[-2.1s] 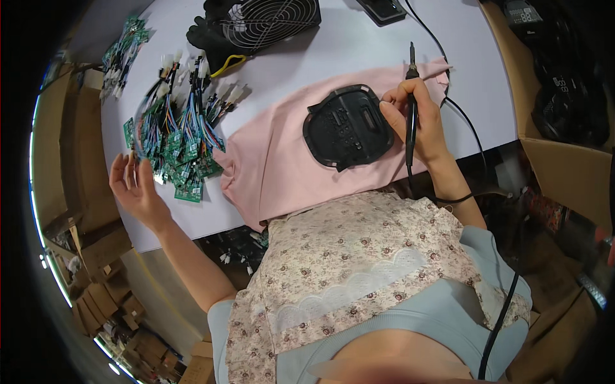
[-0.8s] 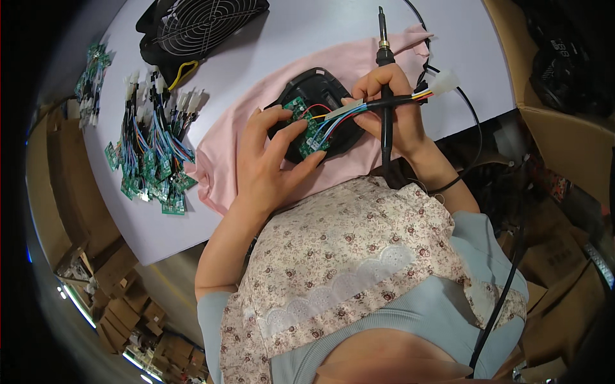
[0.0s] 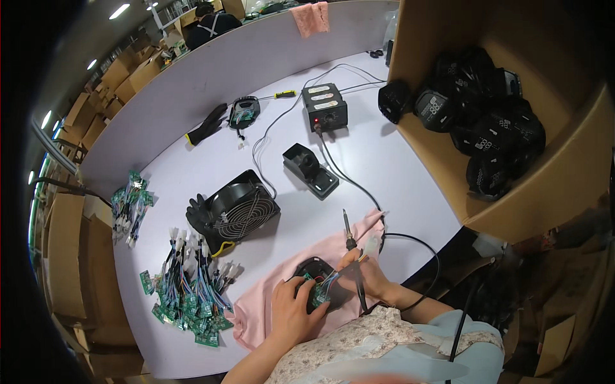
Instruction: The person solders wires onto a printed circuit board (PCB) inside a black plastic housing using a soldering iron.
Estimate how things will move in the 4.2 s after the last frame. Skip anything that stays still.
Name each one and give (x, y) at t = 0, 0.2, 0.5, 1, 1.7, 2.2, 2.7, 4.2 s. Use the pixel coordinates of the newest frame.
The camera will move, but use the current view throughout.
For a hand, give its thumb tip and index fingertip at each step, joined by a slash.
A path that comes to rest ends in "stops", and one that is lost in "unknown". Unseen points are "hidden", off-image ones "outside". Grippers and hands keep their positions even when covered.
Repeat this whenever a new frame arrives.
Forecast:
left hand: (324, 306)/(314, 284) (324, 306)/(314, 282) (323, 303)/(315, 278) (318, 306)/(312, 280) (319, 306)/(311, 279) (319, 307)/(312, 284) (313, 304)/(313, 285) (312, 301)/(316, 280)
right hand: (337, 279)/(342, 268) (337, 278)/(342, 268) (344, 274)/(349, 262) (340, 274)/(348, 262) (343, 275)/(350, 261) (342, 275)/(348, 262) (341, 273)/(349, 259) (336, 252)/(347, 245)

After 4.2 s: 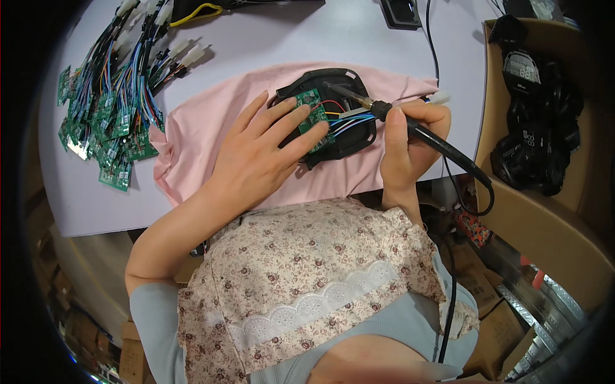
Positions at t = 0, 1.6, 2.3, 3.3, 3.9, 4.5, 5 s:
black soldering iron: (408, 125) (405, 119) hidden (422, 133) (391, 150) stops
left hand: (292, 150)/(319, 124) (291, 164)/(320, 143) (291, 164)/(320, 145) (290, 168)/(315, 149) stops

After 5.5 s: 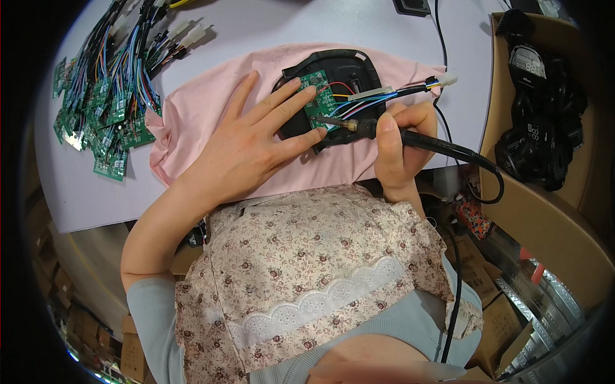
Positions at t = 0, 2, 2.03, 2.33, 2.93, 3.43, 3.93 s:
black soldering iron: (401, 136) (418, 142) (418, 142) (417, 147) (435, 153) (470, 141) (458, 147)
black plastic housing: (331, 98) (331, 96) (331, 96) (332, 97) (333, 99) (336, 95) (320, 89)
green circuit board with wires: (319, 101) (318, 101) (318, 101) (319, 102) (319, 102) (318, 99) (303, 101)
left hand: (292, 152)/(317, 134) (294, 153)/(321, 136) (294, 153)/(321, 136) (295, 153)/(321, 135) (296, 153)/(320, 134) (291, 152)/(321, 130) (311, 150)/(334, 103)
right hand: (379, 118)/(392, 127) (401, 122)/(413, 134) (401, 122)/(413, 134) (398, 128)/(413, 135) (433, 138)/(438, 139) (482, 128)/(485, 112) (447, 180)/(476, 103)

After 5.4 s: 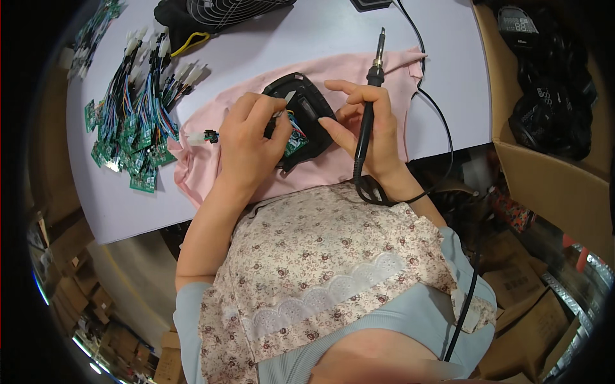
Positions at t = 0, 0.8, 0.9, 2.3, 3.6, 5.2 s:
black soldering iron: (369, 108) (366, 112) (366, 113) (431, 85) (395, 97) (396, 95)
left hand: (280, 114)/(278, 106) (294, 125)/(296, 112) (296, 126)/(297, 113) (313, 145)/(318, 115) (309, 141)/(318, 117) unknown
right hand: (322, 123)/(347, 96) (324, 120)/(347, 103) (324, 121)/(347, 103) (447, 90)/(407, 60) (377, 82)/(390, 90) (379, 80)/(389, 90)

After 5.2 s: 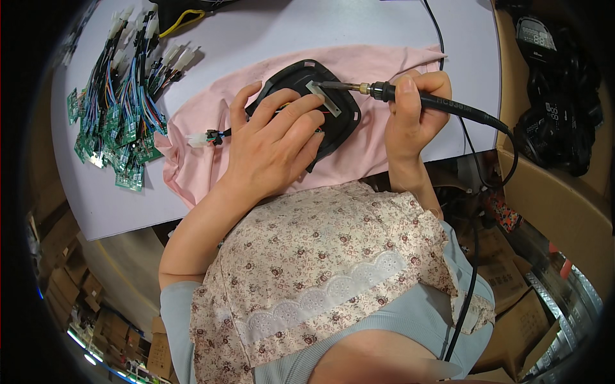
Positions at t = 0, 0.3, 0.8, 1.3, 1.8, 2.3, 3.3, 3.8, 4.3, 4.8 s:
black soldering iron: (415, 98) (416, 97) (411, 98) (409, 95) (406, 97) (407, 97) (430, 129) (424, 126) stops
right hand: (398, 79)/(407, 91) (399, 78)/(408, 90) (396, 78)/(404, 92) (393, 77)/(400, 92) (387, 77)/(395, 92) (390, 77)/(396, 90) (422, 110)/(424, 121) stops

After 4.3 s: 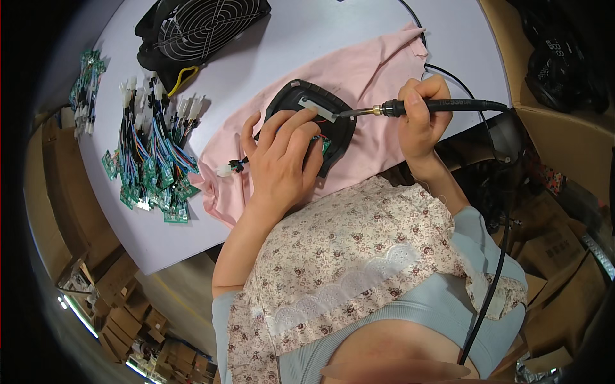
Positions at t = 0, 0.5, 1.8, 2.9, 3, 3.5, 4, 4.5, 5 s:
black soldering iron: (421, 106) (421, 105) (422, 109) (421, 106) (424, 104) (432, 84) (480, 58) outside outside
black plastic housing: (310, 126) (311, 125) (311, 125) (311, 126) (311, 125) (311, 132) (232, 143) (218, 263) (227, 241)
green circuit board with wires: (314, 141) (314, 141) (315, 141) (316, 142) (316, 142) (310, 145) (248, 142) (221, 261) (228, 240)
left hand: (316, 142)/(314, 131) (316, 142)/(314, 131) (317, 142)/(316, 129) (307, 143)/(315, 123) (308, 143)/(315, 125) (289, 110)/(292, 78) (186, 148)/(186, 133) (205, 281)/(202, 274) (220, 257)/(221, 256)
right hand: (408, 92)/(416, 102) (408, 92)/(417, 102) (411, 94)/(418, 101) (410, 91)/(416, 99) (417, 87)/(422, 95) (431, 82)/(422, 68) (462, 34)/(469, 33) outside outside

